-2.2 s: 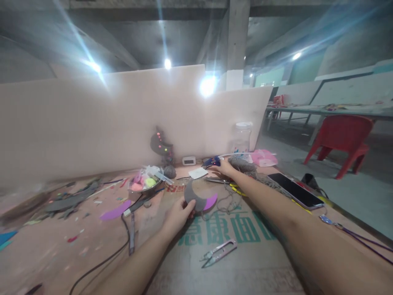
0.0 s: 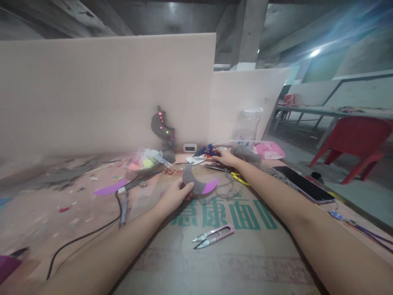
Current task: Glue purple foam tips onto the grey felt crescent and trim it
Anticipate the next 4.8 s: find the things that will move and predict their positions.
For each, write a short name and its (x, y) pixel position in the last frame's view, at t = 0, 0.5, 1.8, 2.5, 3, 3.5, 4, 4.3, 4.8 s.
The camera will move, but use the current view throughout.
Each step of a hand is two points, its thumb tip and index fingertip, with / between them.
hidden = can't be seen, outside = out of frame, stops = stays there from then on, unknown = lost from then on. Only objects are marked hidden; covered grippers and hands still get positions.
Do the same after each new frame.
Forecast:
grey yarn strand: (227, 190) (227, 190) (202, 196) (208, 188) (212, 182) stops
left hand: (195, 183)/(191, 187) (195, 182)/(190, 189) (194, 180)/(184, 166) (201, 193)/(192, 186) (193, 183)/(191, 181) (194, 185)/(193, 184) (193, 184)/(191, 182) (194, 186)/(192, 184) (194, 188)/(193, 185)
right hand: (213, 157)/(211, 151) (212, 157)/(212, 152) (202, 200)/(202, 205) (208, 188)/(209, 196) (212, 182)/(211, 185) stops

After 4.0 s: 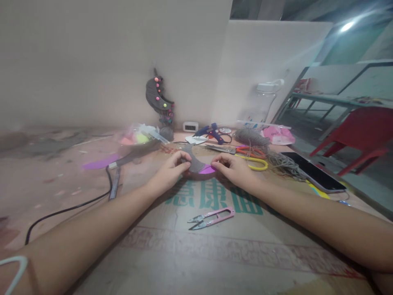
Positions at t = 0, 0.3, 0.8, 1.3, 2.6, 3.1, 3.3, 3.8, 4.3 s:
grey yarn strand: (212, 164) (211, 164) (211, 164) (209, 164) (211, 164) (211, 164) (210, 165) (210, 161) (227, 170)
left hand: (193, 163)/(189, 161) (193, 166)/(191, 163) (193, 168)/(191, 165) (192, 168)/(192, 166) (197, 170)/(197, 160) (198, 170)/(196, 157) (189, 161)/(190, 154) stops
right hand: (212, 163)/(212, 167) (212, 164)/(212, 167) (212, 164)/(212, 167) (213, 164)/(209, 162) (211, 164)/(214, 172) (211, 165)/(213, 172) (209, 166)/(212, 175) (216, 162)/(209, 162) (300, 154)/(296, 146)

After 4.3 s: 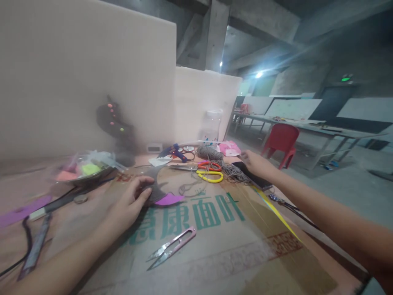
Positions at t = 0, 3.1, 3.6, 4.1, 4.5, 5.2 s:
grey yarn strand: (189, 188) (189, 188) (174, 189) (160, 190) (166, 193) (168, 190)
right hand: (242, 164)/(240, 157) (240, 179)/(242, 157) (169, 192)/(169, 179) (163, 190)/(162, 187) (163, 194)/(164, 194) (165, 192)/(164, 194)

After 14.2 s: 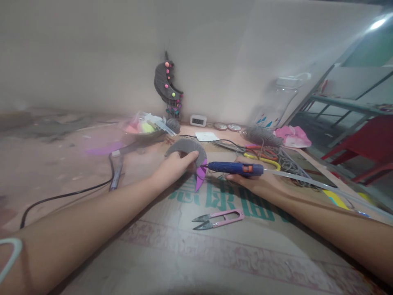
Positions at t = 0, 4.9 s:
blue hot glue gun: (236, 168) (223, 126)
right hand: (226, 174)/(236, 177) (208, 181)/(210, 167)

